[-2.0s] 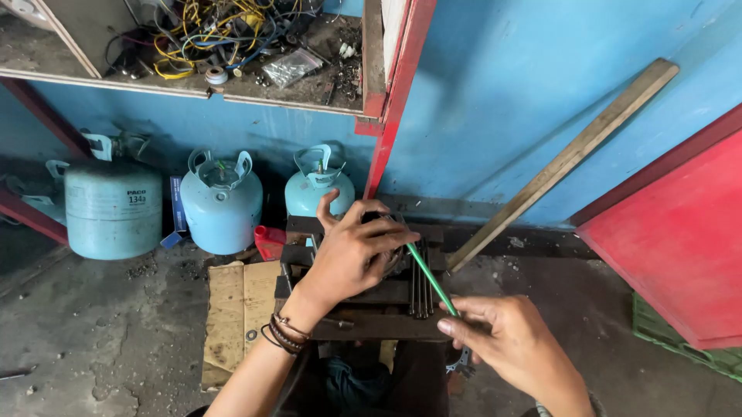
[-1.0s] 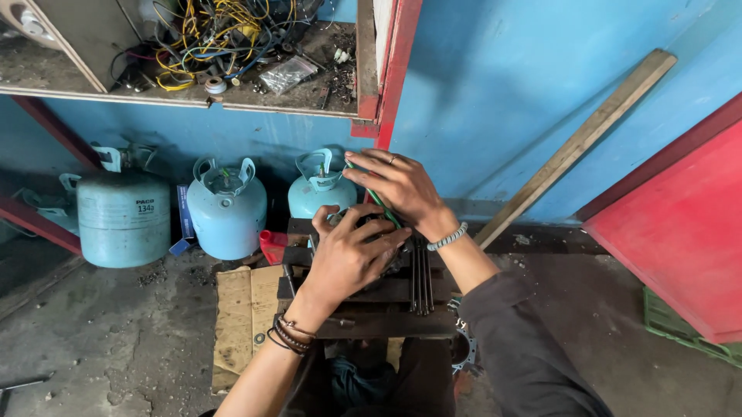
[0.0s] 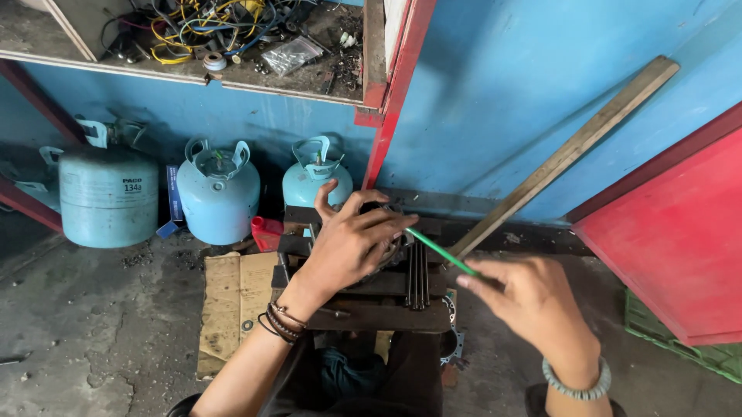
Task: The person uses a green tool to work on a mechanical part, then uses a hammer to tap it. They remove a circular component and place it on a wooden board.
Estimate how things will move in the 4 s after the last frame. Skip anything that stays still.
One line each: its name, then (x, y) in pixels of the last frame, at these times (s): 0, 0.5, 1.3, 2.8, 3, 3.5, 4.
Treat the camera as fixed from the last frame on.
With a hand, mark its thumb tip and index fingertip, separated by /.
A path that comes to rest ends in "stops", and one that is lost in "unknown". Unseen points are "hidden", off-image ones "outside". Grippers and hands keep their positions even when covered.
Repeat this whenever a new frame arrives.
green L-shaped key wrench: (443, 253) (434, 220) (375, 188) (444, 246) (430, 215) (392, 192) (395, 190)
left hand: (392, 242)/(415, 217) (398, 230)/(411, 217) (393, 232)/(406, 228) (395, 238)/(415, 223) (407, 231)/(412, 222) stops
right hand: (466, 281)/(467, 265) (461, 217)/(456, 209) (356, 174)/(341, 163) (462, 265)/(465, 253) (451, 208)/(443, 197) (374, 164)/(361, 157) (370, 159)/(357, 149)

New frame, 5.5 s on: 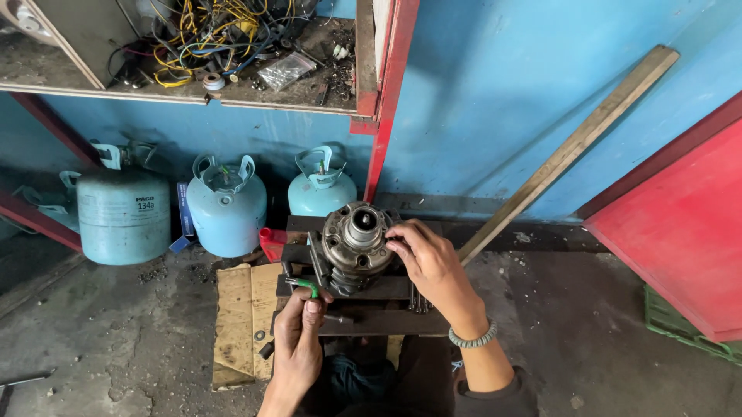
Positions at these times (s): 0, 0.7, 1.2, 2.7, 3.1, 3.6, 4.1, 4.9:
green L-shaped key wrench: (305, 285) (382, 272) (415, 260) (391, 192) (381, 195) (441, 235) (434, 264) (436, 230)
left hand: (315, 299)/(333, 302) (382, 267)/(393, 271) (384, 236)/(405, 216) (399, 229)/(401, 226) (399, 230)/(401, 228) (396, 231)/(403, 222) (393, 242)/(408, 230) (397, 236)/(399, 229)
right hand: (390, 247)/(390, 235) (391, 300)/(381, 265) (427, 299)/(422, 302) (396, 178)/(378, 172) (370, 170)/(352, 164) (481, 250)/(470, 239) (458, 305)/(460, 276) (469, 231)/(464, 220)

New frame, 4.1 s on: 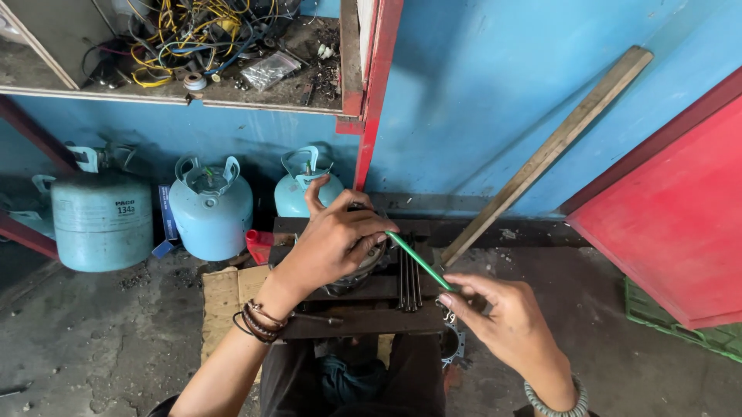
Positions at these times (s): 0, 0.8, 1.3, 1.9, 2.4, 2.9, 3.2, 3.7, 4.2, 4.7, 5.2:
green L-shaped key wrench: (420, 262) (423, 228) (364, 191) (383, 195) (418, 245) (414, 266) (419, 269) (374, 204) (394, 201) (420, 264) (414, 275)
left hand: (379, 241)/(393, 228) (383, 235)/(385, 228) (372, 228)/(384, 224) (381, 235)/(387, 232) (377, 245)/(385, 232) (371, 250)/(385, 239) (368, 253)/(387, 240) (383, 239)/(387, 238) (377, 240)/(385, 229) (382, 244)/(388, 236) (367, 253)/(389, 241)
right hand: (444, 303)/(446, 274) (455, 228)/(450, 217) (362, 170)/(343, 167) (390, 177)/(378, 162) (449, 260)/(447, 246) (440, 300)/(443, 282) (442, 297)/(442, 281) (371, 176)/(361, 174) (409, 179)/(396, 173) (453, 292)/(451, 277) (434, 316)/(438, 293)

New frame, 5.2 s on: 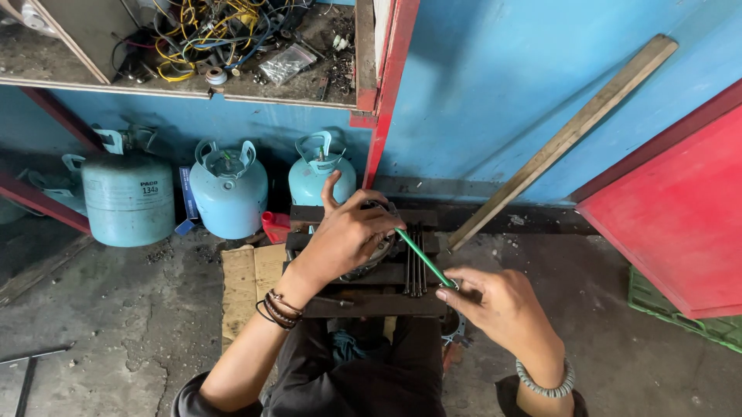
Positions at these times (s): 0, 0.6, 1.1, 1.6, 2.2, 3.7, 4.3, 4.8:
green L-shaped key wrench: (424, 258) (406, 193) (375, 182) (393, 185) (356, 180) (355, 182) (355, 183) (348, 192)
single long bolt: hidden hidden hidden hidden (394, 236) (469, 220) (411, 254) (404, 259)
left hand: (380, 236)/(401, 226) (396, 227)/(400, 224) (401, 220)/(409, 217) (382, 229)/(392, 218) (331, 217)/(353, 216) (329, 221)/(353, 222) (331, 223)/(353, 223) (329, 234)/(341, 232)
right hand: (443, 297)/(447, 276) (418, 172)/(410, 166) (358, 162)/(343, 158) (395, 187)/(388, 165) (394, 240)/(391, 229) (527, 216)/(524, 208) (408, 274)/(411, 269) (399, 303)/(397, 299)

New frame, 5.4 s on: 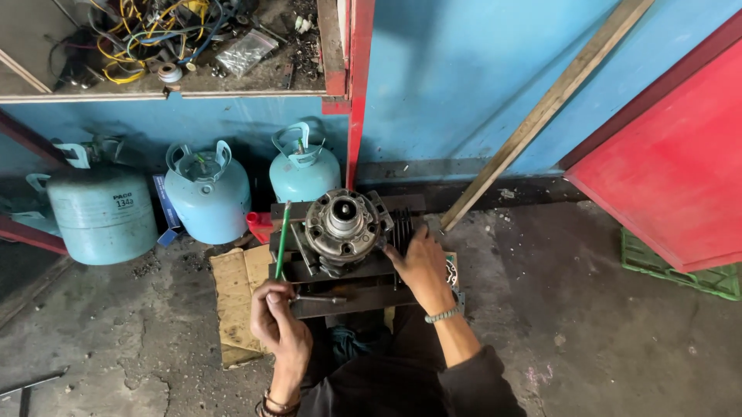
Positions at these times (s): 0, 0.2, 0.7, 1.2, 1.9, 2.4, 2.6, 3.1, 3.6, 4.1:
green L-shaped key wrench: (283, 243) (273, 264) (289, 271) (293, 287) (261, 331) (215, 339) (218, 342) (203, 344) (194, 344) (214, 309)
bunch of long bolts: (402, 232) (397, 233) (403, 237) (407, 238) (269, 318) (200, 339) (195, 342) (181, 341) (181, 343) (211, 304)
left hand: (274, 293)/(289, 290) (265, 314)/(279, 308) (280, 320)/(293, 314) (293, 323)/(283, 290) (309, 347)/(301, 325) (273, 356)/(243, 333) (270, 361)/(236, 335) (265, 375)/(215, 359) (243, 356)/(176, 371) (235, 316)/(234, 320)
right hand: (384, 247)/(422, 233) (392, 249)/(423, 231) (401, 246)/(420, 230) (406, 243)/(416, 241) (301, 316)/(294, 305) (231, 332)/(233, 339) (229, 339)/(231, 349) (183, 370)/(205, 351) (246, 353)/(245, 334) (354, 291)/(355, 283)

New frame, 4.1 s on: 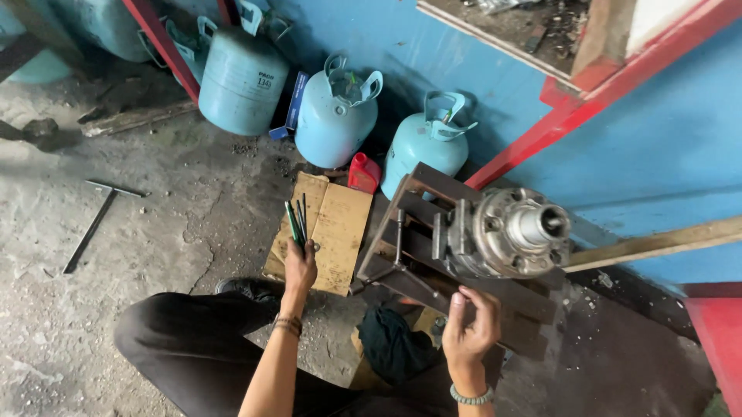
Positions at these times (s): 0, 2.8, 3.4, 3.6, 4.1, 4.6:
green L-shaped key wrench: (293, 226) (318, 233) (361, 206) hidden hidden hidden
bunch of long bolts: (303, 222) (339, 222) (339, 222) hidden hidden hidden
metal compressor: (512, 234) (512, 234) (512, 234) (512, 234) (515, 210) (518, 205)
left hand: (309, 243)/(305, 245) (326, 229)/(322, 237) (348, 140)/(352, 127) (507, 244)/(501, 128) (528, 263)/(553, 176) (520, 252)/(544, 176)
right hand: (458, 295)/(463, 288) (448, 325)/(453, 316) (502, 281)/(525, 263) (523, 257)/(624, 214) (486, 250)/(545, 185) (487, 244)/(542, 183)

